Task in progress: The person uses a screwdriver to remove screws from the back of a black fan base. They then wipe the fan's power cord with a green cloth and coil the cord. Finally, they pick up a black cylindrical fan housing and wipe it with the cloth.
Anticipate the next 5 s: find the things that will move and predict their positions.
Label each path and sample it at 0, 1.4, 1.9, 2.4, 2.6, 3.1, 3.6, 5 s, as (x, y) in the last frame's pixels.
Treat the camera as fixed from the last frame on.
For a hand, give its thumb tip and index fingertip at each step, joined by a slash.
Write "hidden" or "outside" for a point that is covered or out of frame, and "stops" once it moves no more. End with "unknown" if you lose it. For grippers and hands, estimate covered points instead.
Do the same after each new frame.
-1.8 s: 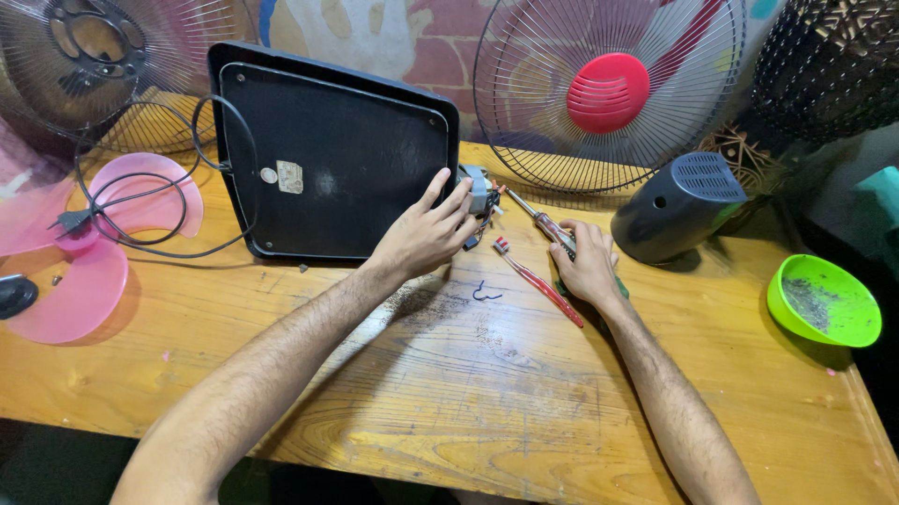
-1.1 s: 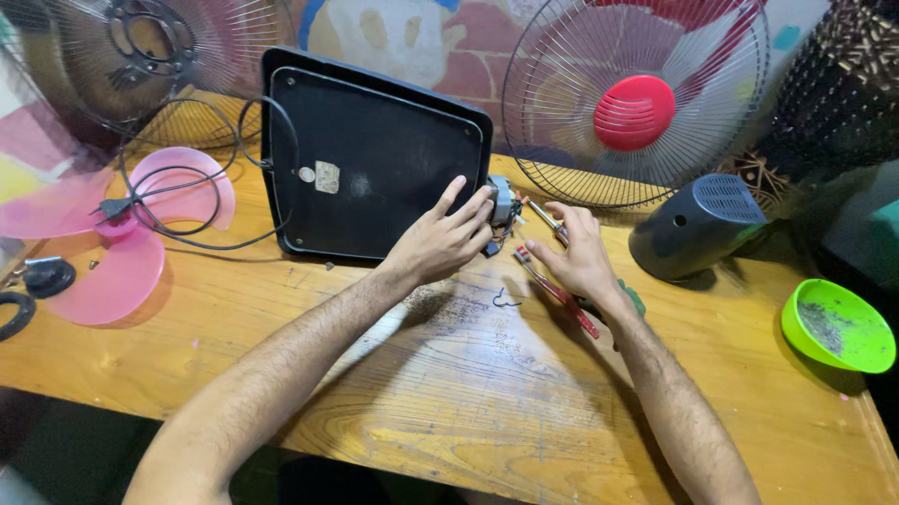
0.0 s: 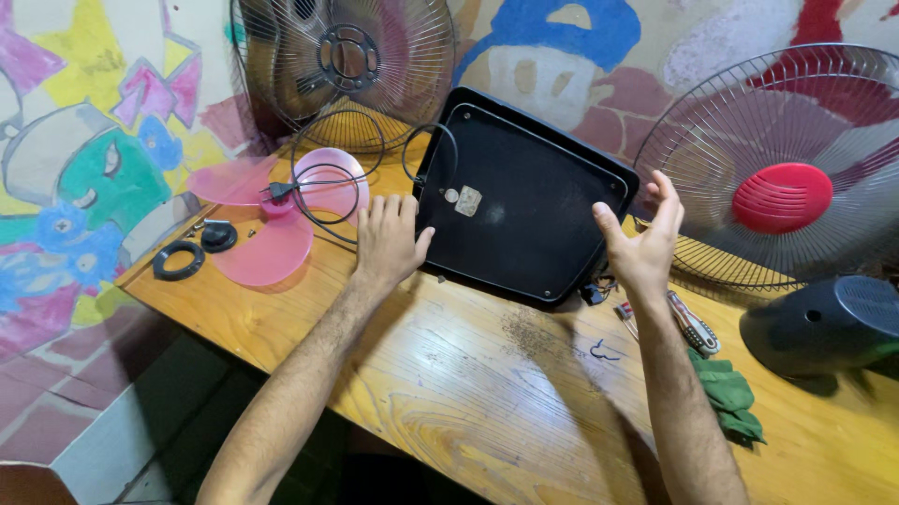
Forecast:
green cloth: (728, 397) (689, 358) (723, 365) (583, 289) (529, 265) (462, 168) (404, 152) (348, 83)
black power cord with plug: (337, 182) (337, 182) (337, 182) (337, 182) (337, 182) (381, 133) (362, 161) (353, 171)
left hand: (432, 230)/(412, 209) (615, 335)/(609, 323) (579, 299)/(573, 289) (474, 233)/(460, 223) (448, 214)/(436, 212) (354, 112)/(347, 114) (314, 81)/(309, 89) (320, 78)/(318, 89)
right hand: (599, 208)/(658, 172) (709, 375)/(715, 350) (732, 340)/(740, 327) (587, 266)/(582, 255) (530, 242)/(526, 231) (462, 152)/(475, 133) (416, 166)/(418, 155) (368, 97)/(351, 63)

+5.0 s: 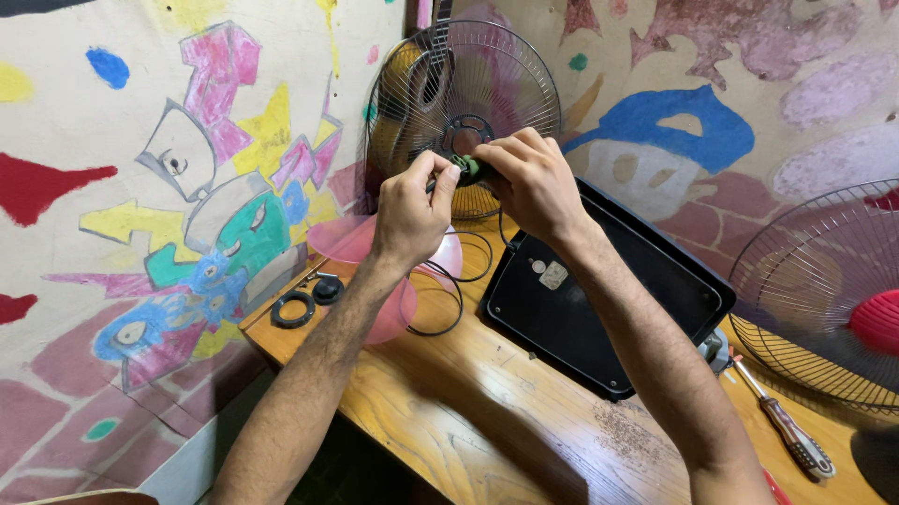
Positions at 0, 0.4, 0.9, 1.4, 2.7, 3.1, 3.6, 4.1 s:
green cloth: (468, 167) (482, 191) (477, 174) (459, 177) (482, 248) (495, 251) (494, 267) (523, 225)
black power cord with plug: (447, 236) (447, 241) (445, 235) (447, 242) (472, 287) (471, 285) (478, 237) (491, 251)
left hand: (454, 166)/(448, 173) (456, 174)/(451, 181) (444, 171)/(440, 179) (451, 169)/(445, 176) (488, 278)/(489, 273) (484, 239)/(492, 242) (473, 137)/(486, 153) (509, 167)/(513, 176)
right hand: (485, 181)/(478, 154) (489, 216)/(502, 203) (481, 193)/(491, 186) (474, 179)/(471, 159) (494, 255)/(485, 235) (489, 286)/(477, 274) (479, 307)/(465, 294) (524, 226)/(517, 204)

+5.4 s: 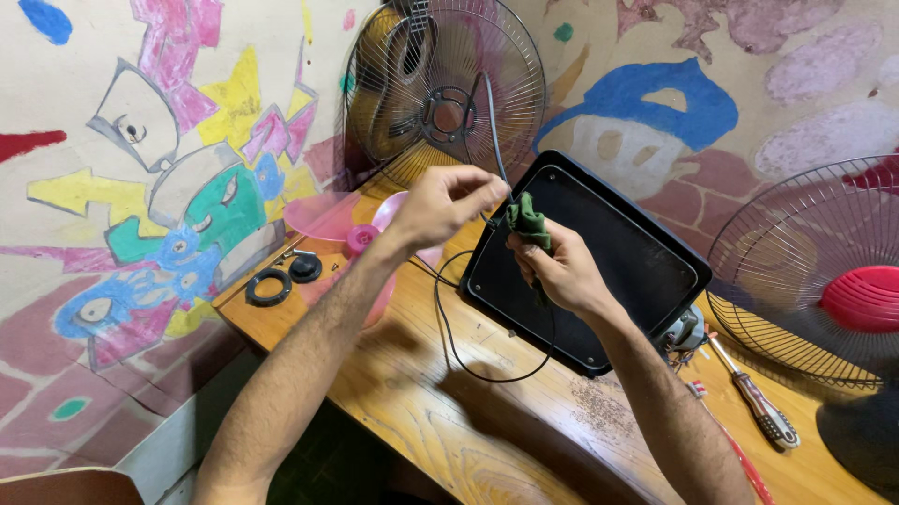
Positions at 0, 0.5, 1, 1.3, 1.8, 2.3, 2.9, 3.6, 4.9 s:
green cloth: (524, 227) (551, 241) (610, 161) (633, 153) (590, 214) (561, 199) (649, 152) (682, 238) (709, 423)
black power cord with plug: (492, 224) (511, 189) (565, 98) (585, 84) (610, 72) (554, 55) (632, 50) (639, 143) (770, 133)
left hand: (498, 190)/(501, 194) (483, 116)/(495, 130) (564, 276)/(563, 266) (577, 259)/(562, 269) (620, 128)/(614, 141) (595, 85)/(595, 92) (548, 261)/(558, 256) (670, 205)/(661, 224) (888, 195)/(891, 204)
right hand: (516, 242)/(514, 248) (534, 247)/(532, 256) (589, 155)/(579, 174) (628, 121)/(591, 140) (596, 182)/(557, 193) (536, 187)/(521, 196) (628, 127)/(609, 140) (642, 242)/(639, 219) (697, 370)/(683, 361)

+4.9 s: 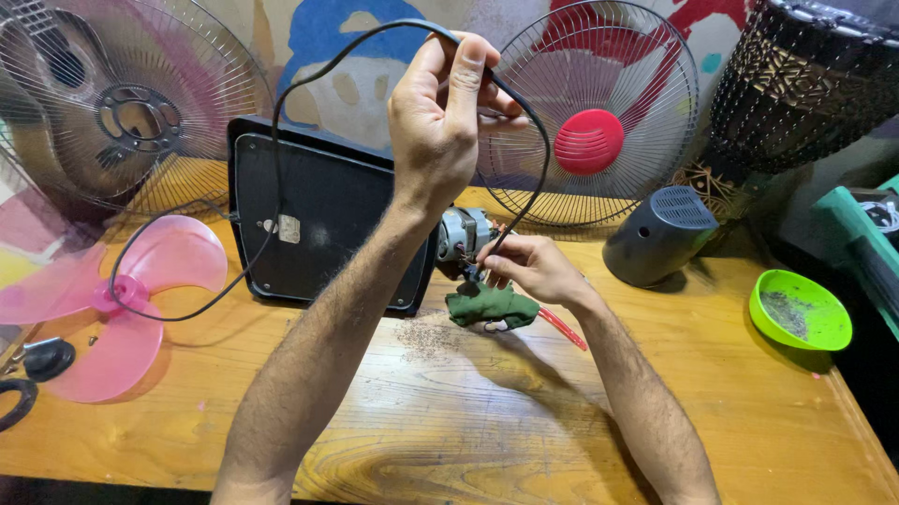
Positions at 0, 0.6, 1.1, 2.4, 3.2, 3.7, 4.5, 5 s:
black power cord with plug: (407, 24) (482, 109) (433, 161) (527, 184) (511, 201) (512, 214) (476, 220) (475, 201)
left hand: (477, 53)/(496, 60) (477, 156)/(494, 164) (572, 117)/(595, 49) (522, 190)/(545, 188) (506, 181)/(521, 189) (510, 185)/(497, 203) (461, 187)/(460, 223) (457, 176)/(461, 217)
right hand: (487, 262)/(477, 260) (592, 195)/(584, 192) (600, 207)/(598, 199) (549, 201)/(542, 189) (580, 187)/(555, 186) (529, 201)/(552, 149) (499, 214)/(494, 189) (491, 212)/(490, 188)

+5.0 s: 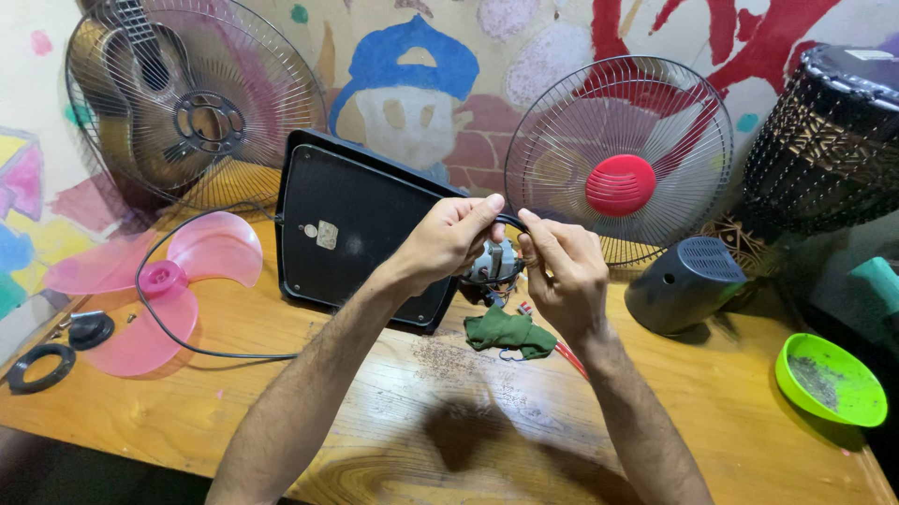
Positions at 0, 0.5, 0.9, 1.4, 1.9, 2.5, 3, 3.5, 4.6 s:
black power cord with plug: (508, 227) (510, 233) (483, 216) (449, 217) (428, 229) (430, 216) (449, 229) (438, 229) (437, 219)
left hand: (494, 202)/(494, 240) (504, 210)/(494, 242) (448, 228)/(450, 213) (412, 199)/(406, 194) (401, 192)/(418, 204) (402, 172)/(417, 201) (432, 200)/(429, 211) (397, 227)/(409, 230) (391, 206)/(410, 225)
right hand: (523, 239)/(524, 216) (527, 227)/(516, 252) (535, 211)/(519, 237) (501, 234)/(484, 260) (478, 235)/(462, 263) (475, 232)/(451, 250) (471, 195)/(451, 233) (486, 190)/(494, 234) (500, 197)/(488, 241)

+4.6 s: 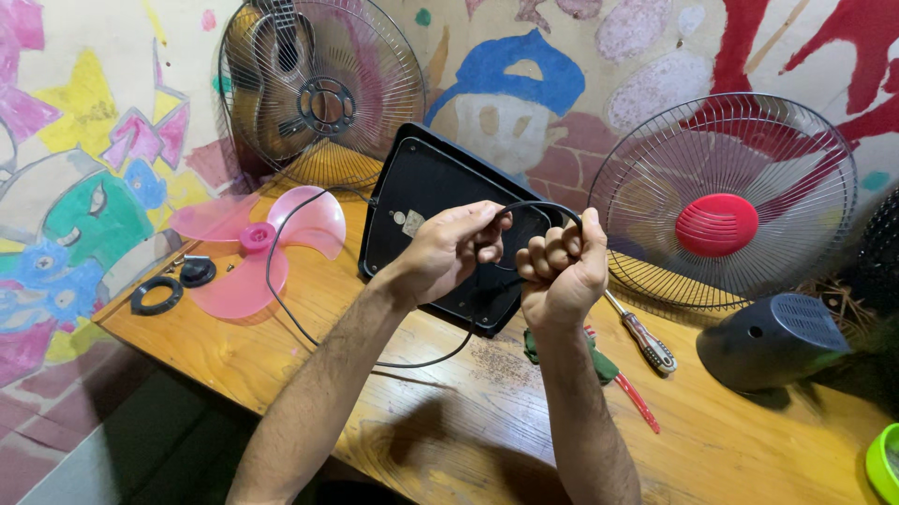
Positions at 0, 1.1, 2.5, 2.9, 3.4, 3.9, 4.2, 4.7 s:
black power cord with plug: (531, 224) (526, 215) (501, 218) (482, 217) (483, 226) (459, 183) (406, 156) (346, 201)
left hand: (489, 205)/(504, 226) (458, 239)/(478, 230) (463, 207)/(473, 220) (455, 203)/(461, 216) (452, 195)/(470, 228) (415, 140)/(417, 181) (355, 103)/(357, 150) (299, 156)/(292, 193)
right hand: (600, 213)/(578, 255) (619, 208)/(577, 251) (583, 222)/(535, 231) (522, 198)/(523, 184) (531, 201)/(518, 209) (521, 203)/(460, 197) (418, 236)/(410, 236) (368, 230)/(366, 241)

